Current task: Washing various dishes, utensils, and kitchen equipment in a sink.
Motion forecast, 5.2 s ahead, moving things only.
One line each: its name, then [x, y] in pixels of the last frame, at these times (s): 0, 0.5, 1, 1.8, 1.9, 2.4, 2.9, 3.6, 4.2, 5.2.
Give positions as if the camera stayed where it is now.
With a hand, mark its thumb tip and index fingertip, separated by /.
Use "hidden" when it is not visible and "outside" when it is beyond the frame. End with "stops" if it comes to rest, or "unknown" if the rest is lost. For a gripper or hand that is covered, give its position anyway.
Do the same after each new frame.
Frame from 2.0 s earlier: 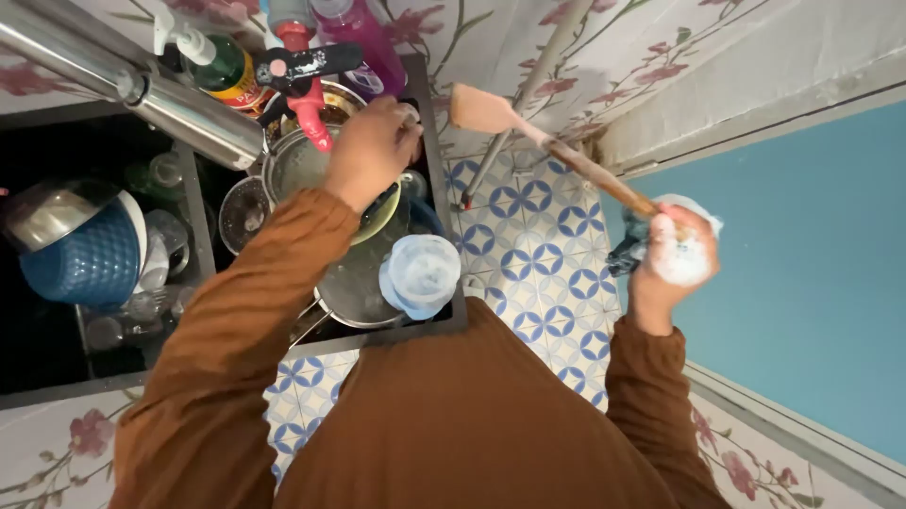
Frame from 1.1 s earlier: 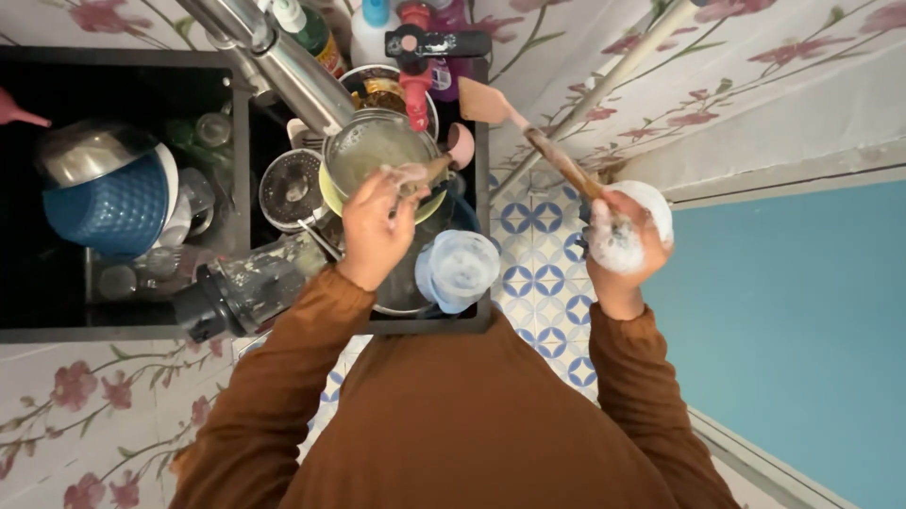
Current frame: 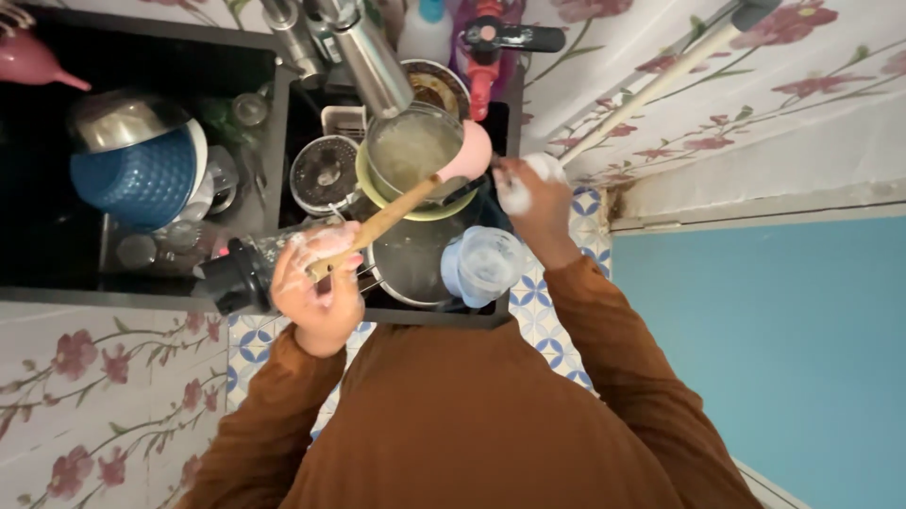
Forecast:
pink ladle with wooden handle: [406, 202] [500, 205] [647, 174] [504, 103] [525, 136] [513, 228] [495, 235] [490, 225] [483, 229] [504, 207]
dark green soapy scrubber: [528, 184] [524, 221] [537, 230] [600, 188] [595, 185] [600, 148] [587, 191] [664, 140] [602, 141] [600, 223]
left hand: [364, 255]/[353, 247] [392, 234]/[393, 237] [500, 233]/[486, 227] [489, 117]/[507, 126] [500, 147]/[516, 166] [497, 236]/[504, 244] [489, 255]/[478, 261] [475, 245]/[470, 232] [454, 248]/[459, 227] [502, 229]/[501, 213]
right hand: [487, 164]/[502, 159] [580, 201]/[542, 184] [491, 207]/[510, 200] [576, 186]/[599, 148] [562, 170]/[580, 146] [549, 160]/[568, 153] [563, 188]/[562, 170] [650, 131]/[668, 128] [581, 134]/[587, 126] [566, 230]/[569, 221]

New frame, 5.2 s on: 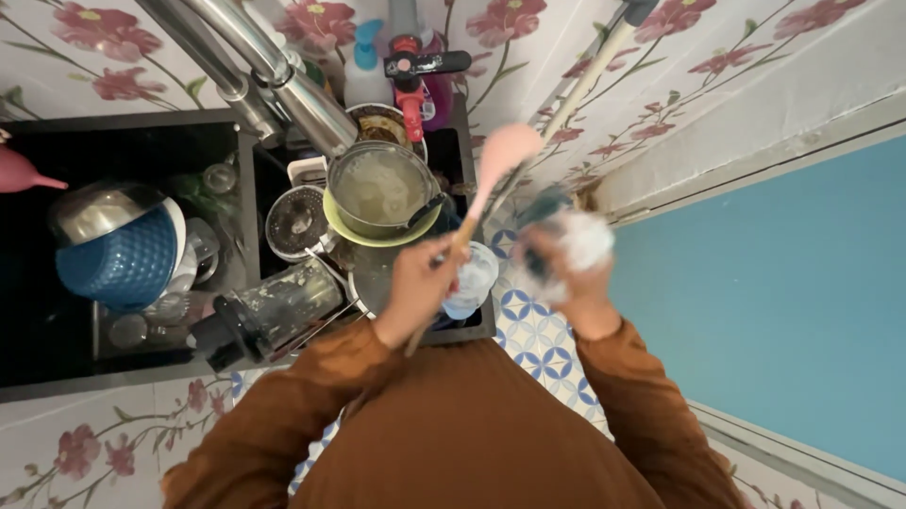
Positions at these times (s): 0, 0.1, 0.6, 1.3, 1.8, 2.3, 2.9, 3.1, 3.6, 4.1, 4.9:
pink ladle with wooden handle: [464, 233] [466, 214] [467, 200] [460, 185] [411, 179] stops
dark green soapy scrubber: [555, 233] [508, 275] [522, 254] [515, 192] [532, 200] [498, 234] [479, 237] [463, 236] [451, 252] [459, 233] [454, 241]
small steel saucepan with black handle: [379, 187] [379, 187] [379, 187] [379, 187] [379, 187] [379, 187] [379, 187] [373, 204] [386, 192] [401, 171] [391, 183]
left hand: [466, 253]/[464, 239] [469, 233]/[465, 217] [479, 225]/[469, 204] [315, 253]/[324, 243] [265, 250]/[275, 245] [257, 268]/[259, 264] [312, 197]/[306, 182] [340, 155]/[331, 141] [329, 148]/[336, 134] [333, 157]/[334, 153] [327, 188]/[327, 179]
right hand: [525, 245]/[526, 236] [485, 312]/[474, 286] [489, 269]/[506, 264] [500, 203]/[504, 190] [520, 192]/[528, 172] [493, 221]/[493, 205] [454, 209]/[465, 218] [436, 205]/[484, 227] [443, 220]/[435, 217] [451, 206]/[456, 205] [437, 222]/[435, 214]

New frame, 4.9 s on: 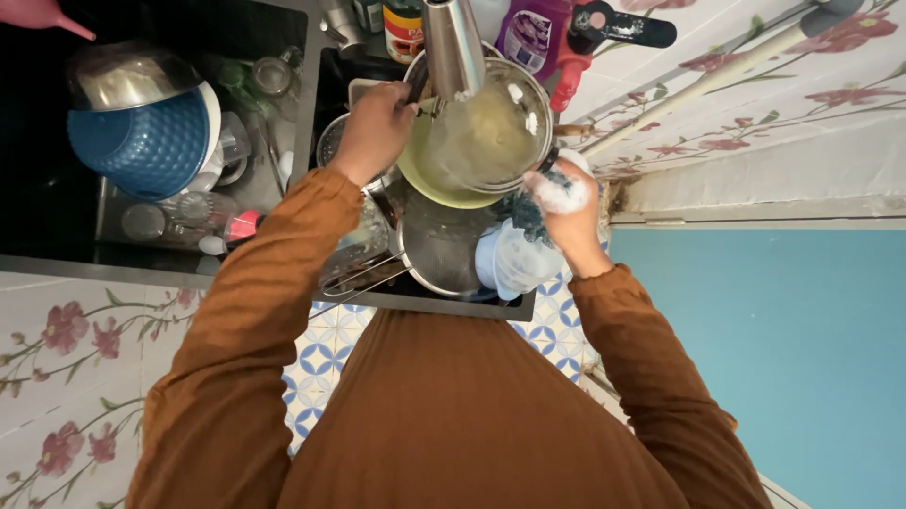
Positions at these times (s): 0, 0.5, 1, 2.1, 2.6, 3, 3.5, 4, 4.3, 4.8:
dark green soapy scrubber: [542, 205] [559, 210] [591, 214] [571, 203] [518, 198] [516, 192] [563, 205] [510, 209] [511, 191] [560, 182]
light green bowl: [456, 153] [453, 154] [459, 151] [370, 110] [339, 128] [395, 147] [465, 173] [529, 168] [537, 172] [523, 174]
small steel saucepan with black handle: [490, 126] [514, 122] [554, 120] [528, 120] [470, 132] stops
left hand: [410, 111]/[411, 102] [407, 148]/[386, 154] [417, 148]/[413, 137] [342, 162]/[326, 103] [297, 169]/[253, 138] [344, 178]/[326, 156] [403, 161]/[384, 146] [472, 155]/[473, 142] [480, 148]/[483, 145] [463, 146]/[471, 141]
right hand: [529, 181]/[529, 172] [571, 170]/[574, 162] [608, 171]/[611, 170] [587, 153]/[587, 163] [521, 149]/[520, 149] [521, 157]/[510, 152] [559, 166]/[559, 162] [487, 246]/[477, 177] [502, 251]/[484, 188] [533, 224]/[521, 175]

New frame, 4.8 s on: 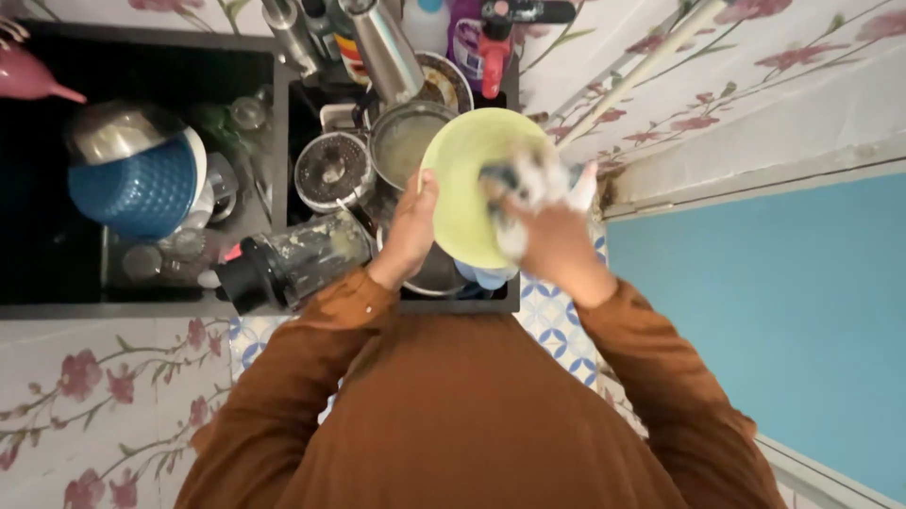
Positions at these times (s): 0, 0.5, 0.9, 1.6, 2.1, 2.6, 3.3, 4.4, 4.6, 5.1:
dark green soapy scrubber: [524, 189] [548, 223] [587, 195] [568, 215] [491, 241] [462, 185] [469, 241] [342, 189] [330, 184] [331, 184]
light green bowl: [490, 187] [486, 196] [486, 193] [475, 213] [466, 192] [489, 198] [398, 195] [348, 128] [343, 122] [322, 119]
left hand: [426, 167]/[437, 161] [411, 175]/[434, 180] [420, 196]/[432, 189] [428, 233]/[442, 264] [371, 179]/[400, 179] [425, 187]/[441, 201] [306, 193]/[334, 199] [321, 142]/[323, 137] [318, 125]/[311, 113] [315, 134]/[290, 112]
right hand: [504, 234]/[485, 187] [526, 266]/[510, 208] [537, 201]/[569, 179] [524, 215]/[563, 187] [470, 285]/[451, 268] [422, 233]/[409, 192] [455, 210]/[441, 194] [360, 159]/[345, 148] [342, 151]/[330, 143] [311, 169]/[323, 163]

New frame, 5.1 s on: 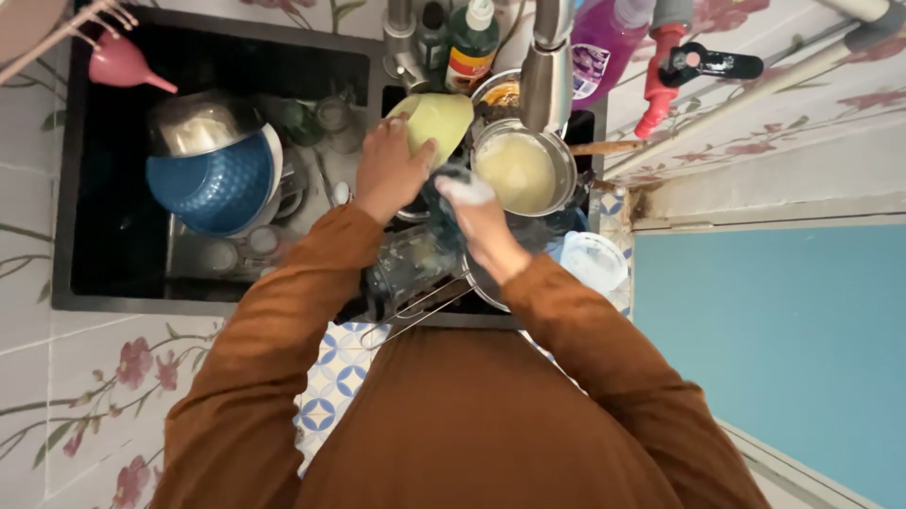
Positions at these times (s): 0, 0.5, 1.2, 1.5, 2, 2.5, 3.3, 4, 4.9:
dark green soapy scrubber: [452, 198] [643, 217] [625, 202] [635, 191] [679, 190] [613, 140] [675, 202] [435, 155] [427, 125]
light green bowl: [430, 127] [442, 143] [444, 149] [444, 149] [444, 149] [449, 137] [435, 125] [346, 203] [352, 202]
left hand: [436, 145]/[406, 119] [456, 178]/[423, 129] [383, 287]/[359, 271] [436, 278]/[423, 260] [525, 257]/[509, 240] [473, 190]/[452, 152] [424, 159]/[414, 126] [332, 269]/[299, 232] [324, 269]/[306, 224]
right hand: [437, 183]/[441, 176] [636, 222]/[645, 205] [628, 208]/[634, 202] [646, 200]/[655, 183] [697, 201]/[701, 175] [642, 162]/[650, 127] [675, 219]/[689, 190] [424, 186]/[428, 135] [472, 147]/[461, 117]

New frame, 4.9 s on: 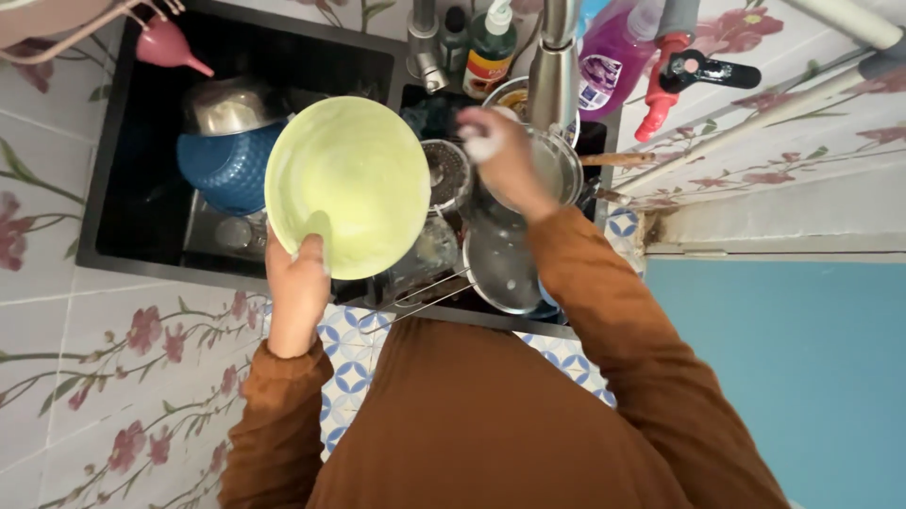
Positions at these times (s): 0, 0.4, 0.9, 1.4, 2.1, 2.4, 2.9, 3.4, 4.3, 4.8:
light green bowl: [348, 187] [421, 185] [444, 190] [497, 186] [606, 197] [623, 199] [603, 205] [705, 197] [564, 183] [530, 167]
left hand: [312, 243]/[299, 201] [399, 221]/[389, 196] [408, 231]/[407, 193] [457, 200]/[452, 195] [552, 153]/[548, 161] [580, 138]/[572, 140] [569, 166]/[557, 163] [504, 179]/[502, 171] [505, 164]/[518, 162] [489, 159]/[499, 156]
right hand: [469, 144]/[460, 115] [505, 149]/[509, 148] [534, 135]/[530, 118] [558, 161]/[546, 169] [672, 188]/[660, 181] [696, 205]/[686, 195] [676, 214]/[660, 199] [739, 224]/[720, 188] [629, 163]/[621, 158] [569, 152]/[574, 145]

